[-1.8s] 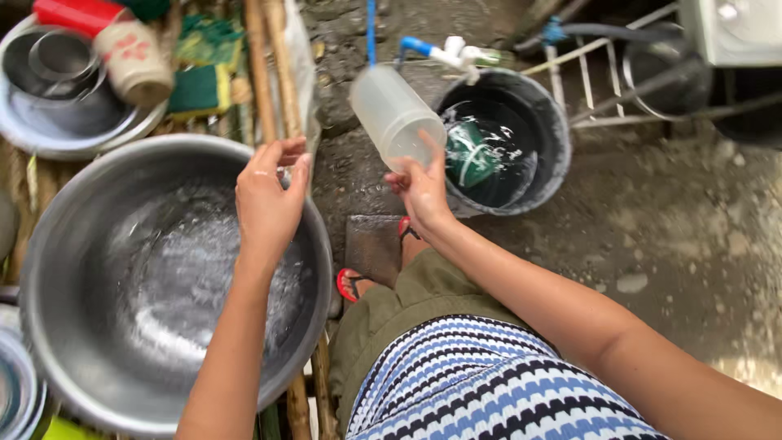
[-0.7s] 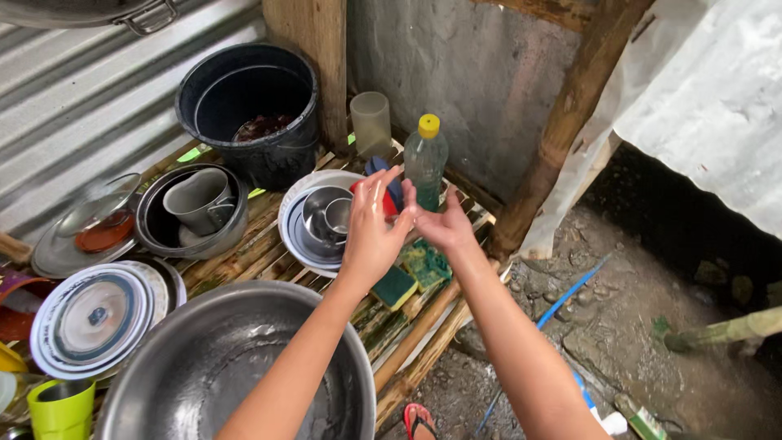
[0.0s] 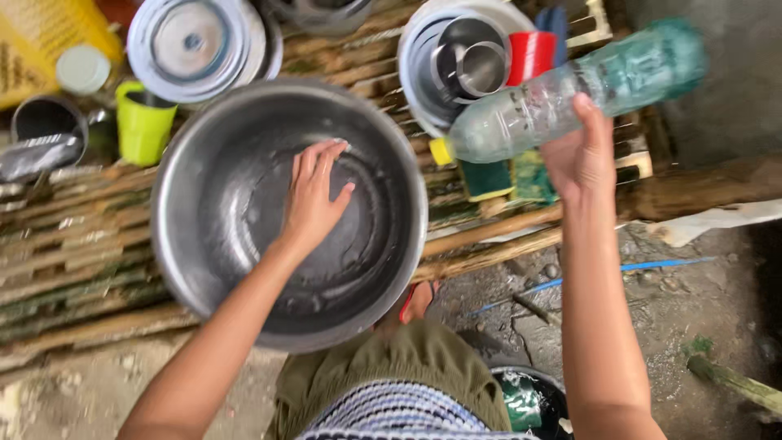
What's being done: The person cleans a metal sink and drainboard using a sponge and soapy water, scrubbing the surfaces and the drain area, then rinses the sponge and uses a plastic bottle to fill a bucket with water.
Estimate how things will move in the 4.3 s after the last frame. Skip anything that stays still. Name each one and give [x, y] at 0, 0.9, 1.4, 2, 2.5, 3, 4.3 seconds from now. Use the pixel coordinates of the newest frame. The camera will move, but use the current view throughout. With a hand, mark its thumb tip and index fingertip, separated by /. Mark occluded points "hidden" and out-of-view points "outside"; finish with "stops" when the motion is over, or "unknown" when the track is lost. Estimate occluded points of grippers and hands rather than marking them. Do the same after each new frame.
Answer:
green dish soap bottle with yellow cap: [574, 95] [571, 155] [642, 165] [632, 166] [524, 121] [542, 138] [321, 211]
left hand: [352, 189]/[342, 141] [447, 252]/[465, 195] [415, 255]/[425, 195] [419, 251]/[419, 193] [538, 181]/[504, 138] [517, 165]/[499, 137] [246, 210]/[281, 197]
right hand: [580, 98]/[572, 72] [561, 177]/[624, 148] [681, 193]/[654, 132] [723, 188]/[690, 128] [588, 88]/[586, 56] unknown

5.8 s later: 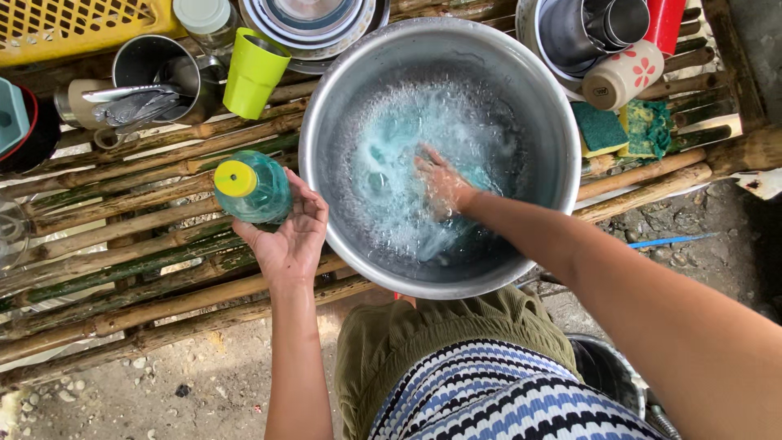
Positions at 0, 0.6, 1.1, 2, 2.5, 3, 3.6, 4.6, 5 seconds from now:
green dish soap bottle with yellow cap: [257, 189] [272, 188] [262, 191] outside outside outside stops
green and yellow sponge: [599, 128] [599, 128] [599, 128] [599, 128] [599, 128] [599, 128] [756, 195] [627, 225] [658, 247]
left hand: [222, 209]/[286, 174] [245, 198]/[294, 174] [232, 201]/[284, 179] [496, 149]/[542, 191] [597, 235]/[624, 251] [576, 208]/[598, 204] [576, 212]/[585, 199] [480, 198]/[469, 196] [478, 185]/[482, 182]
right hand: [422, 196]/[409, 164] [451, 150]/[451, 125] [445, 32]/[457, 90] [546, 161]/[654, 104] [753, 170]/outside [715, 152]/[716, 147] [605, 208]/[608, 171] [534, 218]/[519, 183] [610, 143]/[593, 143]

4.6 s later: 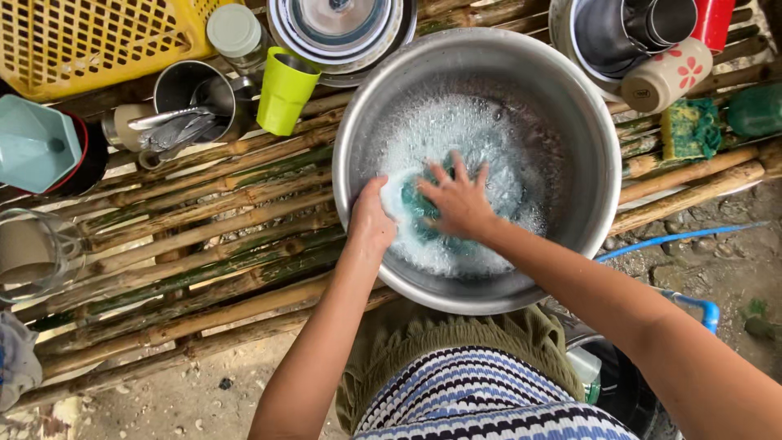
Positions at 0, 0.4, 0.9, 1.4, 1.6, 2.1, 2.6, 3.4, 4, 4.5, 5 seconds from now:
green and yellow sponge: [423, 203] [397, 214] stops
worn yellow sponge with frayed green pad: [690, 130] [690, 130] [690, 130] [690, 130] [690, 130] [690, 130] [561, 128] [217, 155] [216, 168] [274, 169] [275, 157]
left hand: [380, 175]/[383, 175] [405, 167]/[413, 166] [528, 133]/[557, 140] [415, 160]/[425, 157] [424, 144]/[443, 140] [379, 156]/[354, 127] [405, 197]/[400, 169] [228, 139]/[230, 111] [193, 160]/[224, 129] [263, 139]/[314, 129] [259, 143]/[323, 128]
right hand: [436, 205]/[426, 166] [510, 132]/[502, 132] [487, 156]/[487, 169] [473, 137]/[454, 146] [414, 118]/[397, 131] [430, 148]/[432, 125] [540, 151]/[557, 123] [483, 111]/[469, 114] [485, 99]/[471, 104] [317, 121]/[310, 124] [383, 142]/[387, 115]

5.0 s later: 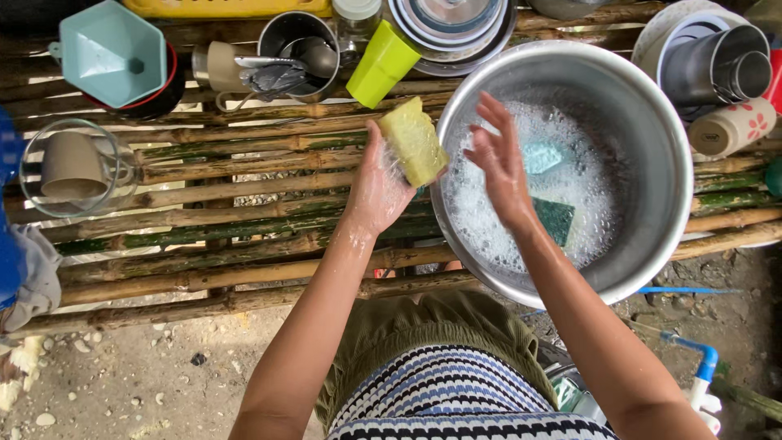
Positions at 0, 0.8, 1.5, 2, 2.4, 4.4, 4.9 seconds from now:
worn yellow sponge with frayed green pad: [413, 142] [469, 145] [499, 146] [546, 321] outside outside outside
left hand: [366, 122]/[423, 114] [323, 202]/[332, 188] [350, 203]/[359, 187] [479, 241]/[497, 236] outside outside outside
right hand: [484, 138]/[488, 110] [498, 160]/[518, 119] [480, 150]/[472, 126] [496, 328]/[499, 282] outside outside outside

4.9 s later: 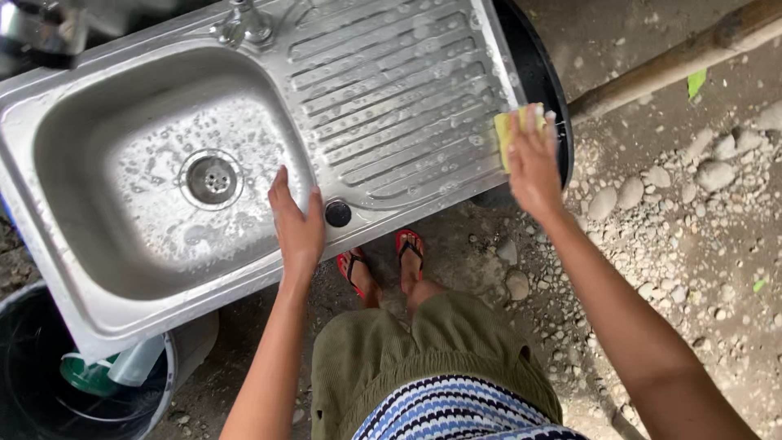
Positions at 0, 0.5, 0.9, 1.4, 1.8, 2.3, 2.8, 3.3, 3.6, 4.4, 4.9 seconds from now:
worn yellow sponge with frayed green pad: [519, 137] [475, 112] [440, 94] [394, 144] [423, 165] [352, 191] [345, 175] [323, 189] [326, 181] [358, 192] [369, 190]
left hand: [314, 191]/[288, 169] [324, 165]/[285, 136] [321, 163]/[284, 135] [320, 160]/[284, 132] [318, 155]/[281, 126] [315, 203]/[318, 183] [286, 191]/[285, 176] [292, 194]/[295, 174] [299, 206]/[296, 169] [300, 203]/[292, 164] [295, 198]/[288, 163]
right hand: [504, 135]/[504, 105] [454, 133]/[453, 102] [431, 124]/[424, 99] [419, 160]/[392, 128] [418, 188]/[414, 155] [364, 214]/[352, 187] [350, 194]/[334, 169] [355, 215]/[330, 193] [359, 209]/[337, 186] [368, 211]/[346, 193] [389, 208]/[369, 192]

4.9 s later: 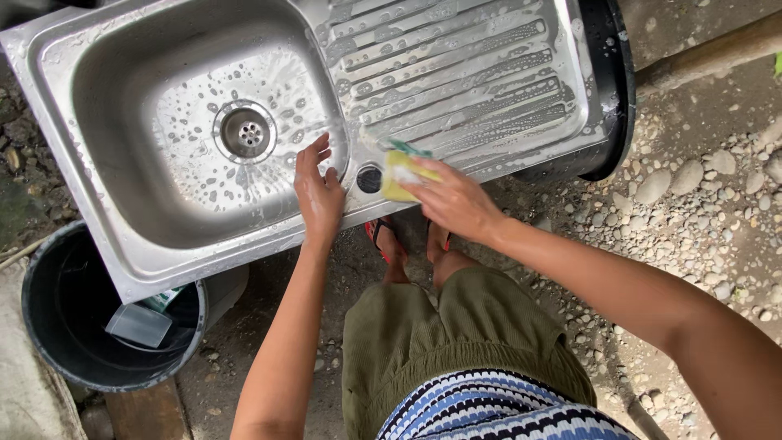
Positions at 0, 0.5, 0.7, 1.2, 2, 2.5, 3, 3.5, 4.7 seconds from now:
worn yellow sponge with frayed green pad: [407, 175] [400, 184] [581, 122] [552, 70] [562, 127] [555, 91] [545, 13] outside [559, 163]
left hand: [329, 177]/[326, 140] [344, 162]/[336, 128] [387, 155]/[386, 116] [436, 113]/[425, 59] [450, 97]/[430, 41] [451, 85]/[432, 31] [444, 78]/[430, 32] [445, 83]/[433, 35] [380, 125]/[370, 78]
right hand: [426, 196]/[407, 178] [418, 207]/[408, 193] [564, 151]/[567, 123] [550, 116]/[555, 97] [563, 146]/[558, 132] [558, 105]/[551, 89] [547, 40]/[545, 15] outside [535, 194]/[540, 175]

